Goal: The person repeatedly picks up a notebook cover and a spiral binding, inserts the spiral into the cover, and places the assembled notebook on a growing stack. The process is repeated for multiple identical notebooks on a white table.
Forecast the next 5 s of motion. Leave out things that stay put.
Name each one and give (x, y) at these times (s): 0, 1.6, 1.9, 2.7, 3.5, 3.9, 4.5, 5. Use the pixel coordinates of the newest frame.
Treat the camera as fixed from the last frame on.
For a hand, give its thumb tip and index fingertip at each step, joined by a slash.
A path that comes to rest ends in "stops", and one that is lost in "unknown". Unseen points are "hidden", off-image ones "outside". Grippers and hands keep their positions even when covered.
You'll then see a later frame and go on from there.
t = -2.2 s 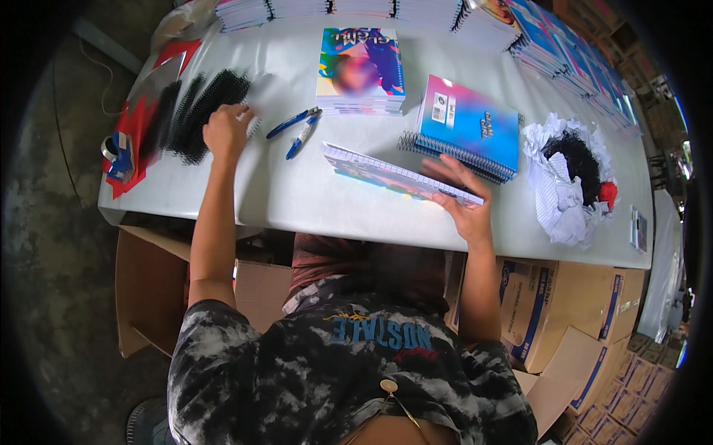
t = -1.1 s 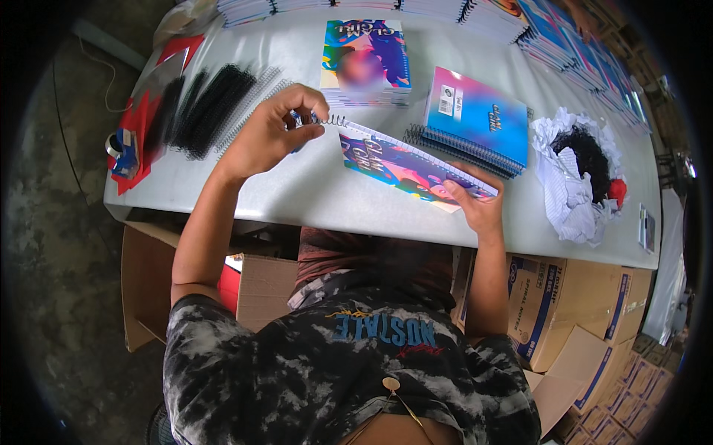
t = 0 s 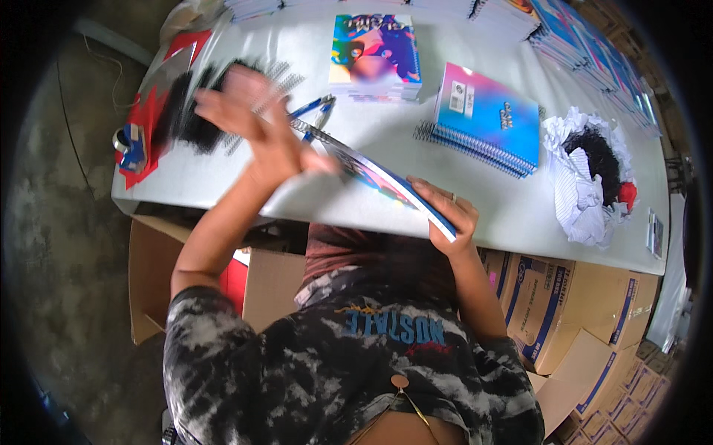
Glam Girl notebook: (384, 184) (377, 191) (346, 154) (405, 215) (489, 134) (490, 114) stops
Glam Girl notebook: (374, 50) (374, 50) (374, 50) (374, 50) (374, 50) (374, 50) (370, 53) (412, 163)
black spiral coil: (299, 126) (307, 132) (339, 140) (436, 159) (522, 104) (497, 82) stops
left hand: (318, 185)/(274, 111) (360, 219)/(366, 162) (391, 248)/(387, 174) (373, 150)/(379, 134) (456, 110)/(442, 100) (448, 97)/(436, 94) (368, 91)/(378, 76) (277, 103)/(269, 92)
right hand: (424, 203)/(418, 184) (381, 199)/(378, 171) (375, 192)/(380, 159) (419, 159)/(416, 149) (571, 156)/(583, 142) (542, 147)/(532, 139) (530, 155)/(540, 149) (450, 174)/(448, 153)

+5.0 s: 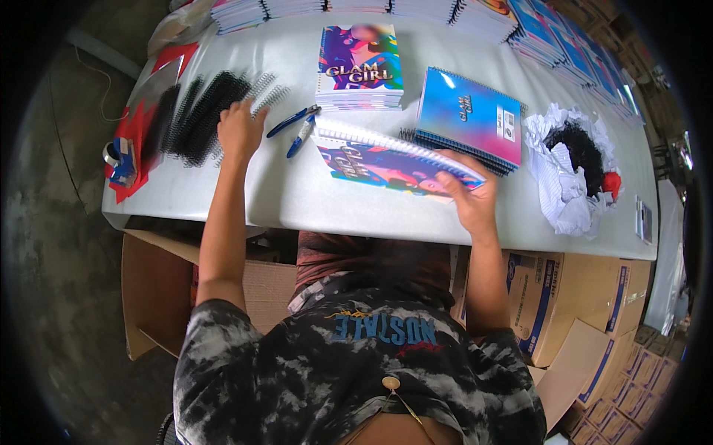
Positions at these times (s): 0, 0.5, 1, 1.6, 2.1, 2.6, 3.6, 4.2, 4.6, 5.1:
Glam Girl notebook: (399, 167) (407, 159) (405, 161) (404, 165) (402, 169) (388, 177) (357, 204) (364, 204) (367, 191) (355, 187)
black spiral coil: (251, 120) (264, 107) (296, 136) (295, 123) (291, 130) (295, 116) (281, 152) (294, 156) (307, 144) (316, 141)
left hand: (267, 113)/(259, 102) (280, 106)/(283, 100) (319, 114)/(318, 147) (328, 132)/(336, 117) (326, 134)/(333, 122) (348, 150)/(328, 89) (330, 203)/(278, 143) (359, 248)/(347, 190) (365, 243)/(352, 176) (373, 246)/(368, 177)
right hand: (436, 176)/(434, 156) (444, 180)/(444, 159) (440, 182)/(436, 160) (438, 184)/(434, 164) (436, 185)/(432, 166) (423, 188)/(416, 171) (385, 215)/(380, 192) (387, 206)/(376, 188) (382, 195)/(374, 173) (370, 196)/(366, 168)

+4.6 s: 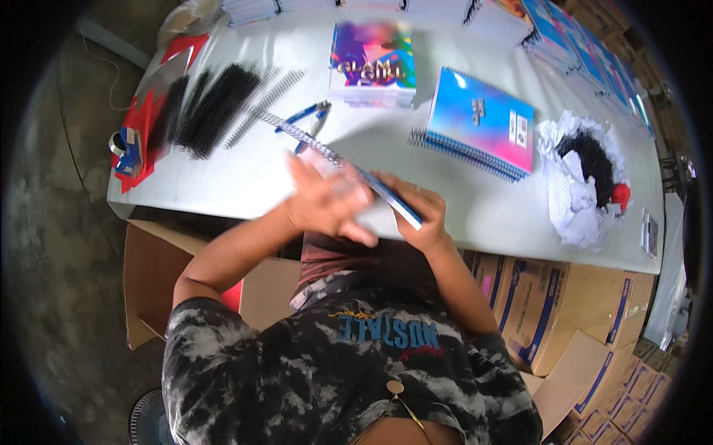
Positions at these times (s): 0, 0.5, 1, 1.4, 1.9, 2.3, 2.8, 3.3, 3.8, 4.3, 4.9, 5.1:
Glam Girl notebook: (373, 191) (360, 187) (361, 193) (367, 184) (361, 202) (430, 121) (486, 124) (486, 117) stops
Glam Girl notebook: (373, 57) (373, 57) (373, 57) (373, 57) (373, 57) (373, 57) (373, 57) (376, 52) (378, 209) (407, 168) (407, 158) (407, 157)
black spiral coil: (312, 142) (321, 139) (337, 171) (381, 159) (380, 165) (475, 161) (483, 157) (475, 149) stops
black spiral coil: (264, 108) (264, 108) (264, 108) (264, 108) (264, 108) (264, 108) (264, 108) (264, 108) (264, 108) (264, 108) (259, 103) (295, 132)
left hand: (369, 245)/(357, 177) (378, 248)/(374, 178) (396, 246)/(398, 173) (330, 196)/(329, 147) (343, 159)/(344, 151) (338, 117)/(332, 93) (428, 120)/(426, 114) (389, 88)/(384, 60) (307, 178)/(320, 159) (314, 138)/(321, 117) (269, 108)/(279, 97) (315, 119)/(315, 135)
right hand: (389, 196)/(381, 173) (377, 197)/(373, 168) (361, 208)/(359, 172) (360, 236)/(360, 146) (364, 173)/(375, 162) (490, 133)/(510, 121) (513, 166)/(534, 162) (520, 171)/(548, 168) (448, 162)/(410, 162) (434, 190)/(436, 173) (441, 180)/(442, 156) (442, 175)/(443, 155)

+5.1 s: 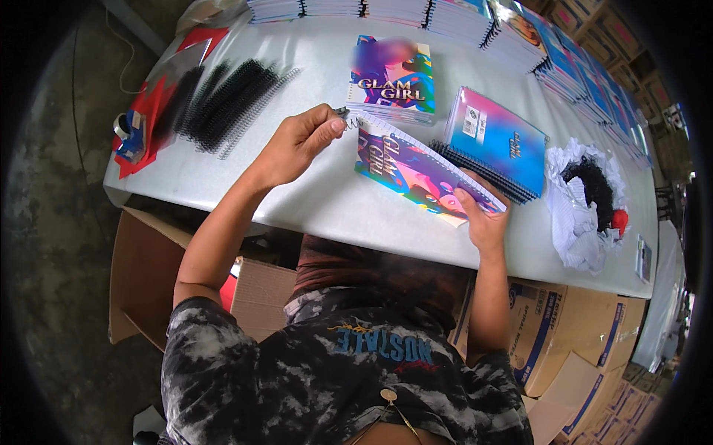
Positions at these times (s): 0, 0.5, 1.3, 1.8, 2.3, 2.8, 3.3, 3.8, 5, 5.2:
Glam Girl notebook: (423, 171) (421, 172) (384, 204) (381, 206) (392, 208) (384, 214) (385, 204) (376, 173) (424, 222) (477, 187)
black spiral coil: (317, 131) (311, 120) (294, 132) (308, 147) (328, 145) (337, 157) (344, 149) (367, 151) (458, 198) (519, 171)
left hand: (340, 121)/(336, 137) (348, 131)/(355, 104) (353, 175)/(292, 97) (339, 217)/(285, 125) (363, 247)/(368, 197) (378, 231)/(363, 158) (386, 236)/(386, 163) (395, 272)/(410, 207) (427, 167)/(433, 158) (463, 154)/(460, 138)
right hand: (458, 192)/(460, 172) (453, 195)/(452, 175) (422, 225)/(420, 204) (414, 227)/(417, 206) (413, 224)/(415, 203) (403, 222)/(403, 199) (403, 216)/(406, 190) (399, 217)/(402, 182) (433, 187)/(448, 180) (530, 181)/(548, 170)

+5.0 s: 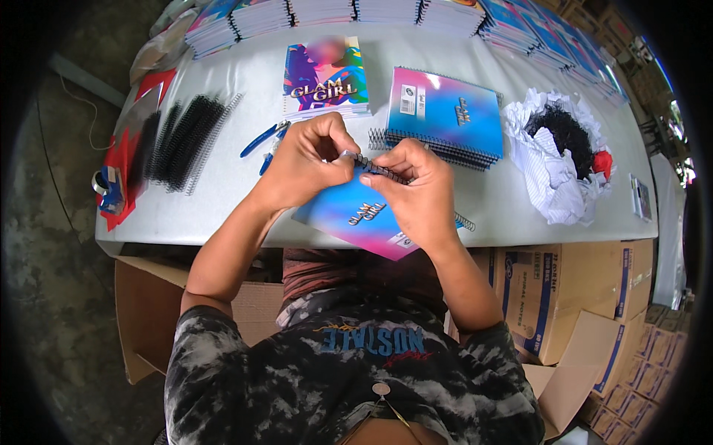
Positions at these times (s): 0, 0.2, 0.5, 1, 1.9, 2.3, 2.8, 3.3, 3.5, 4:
Glam Girl notebook: (368, 214) (410, 164) (449, 94) (443, 105) stops
Glam Girl notebook: (325, 73) (325, 73) (325, 73) (328, 72) (379, 176) (379, 165) (381, 163) (376, 165) (379, 171) (352, 187)
black spiral coil: (401, 180) (457, 136) (448, 54) (449, 74) stops
black spiral coil: hidden hidden hidden hidden (209, 136) (264, 149) (264, 149) (248, 146) (261, 135) (268, 135)
left hand: (353, 159)/(357, 148) (380, 136)/(377, 121) (401, 81)/(379, 63) (360, 92)/(356, 68) (220, 123)/(217, 124) (286, 136)/(291, 150) (285, 125)/(291, 146) (290, 121)/(288, 124) (293, 146)/(290, 133) (323, 207)/(300, 144)
right hand: (367, 176)/(380, 165) (464, 142)/(484, 125) (535, 140)/(515, 118) (505, 134)/(511, 131) (422, 178)/(417, 155) (418, 180)/(416, 159) (418, 179)/(415, 157) (416, 181)/(411, 160) (412, 184)/(407, 164) (399, 204)/(388, 185)

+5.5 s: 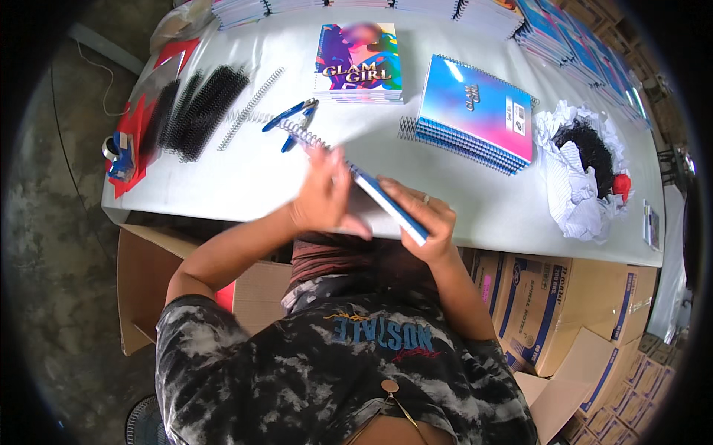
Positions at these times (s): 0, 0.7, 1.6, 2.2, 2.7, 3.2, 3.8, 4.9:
Glam Girl notebook: (373, 198) (361, 186) (378, 202) (390, 213) (531, 56) (481, 100) stops
Glam Girl notebook: (358, 58) (358, 58) (358, 58) (358, 58) (358, 58) (357, 51) (400, 167) (408, 171)
black spiral coil: (299, 133) (324, 151) (410, 176) (436, 172) (515, 108) (471, 131) stops
black spiral coil: (251, 108) (251, 108) (251, 108) (251, 108) (251, 108) (251, 108) (250, 105) (284, 154)
left hand: (365, 233)/(339, 159) (372, 265)/(384, 200) (354, 168)/(366, 143) (381, 160)/(391, 144) (453, 66)/(423, 39) (356, 93)/(360, 63) (265, 94)/(261, 81) (302, 136)/(308, 152)
right hand: (394, 210)/(379, 190) (377, 198)/(373, 172) (367, 200)/(373, 141) (397, 171)/(412, 158) (571, 130)/(584, 125) (520, 149)/(548, 150) (451, 172)/(448, 152) (446, 195)/(446, 173)

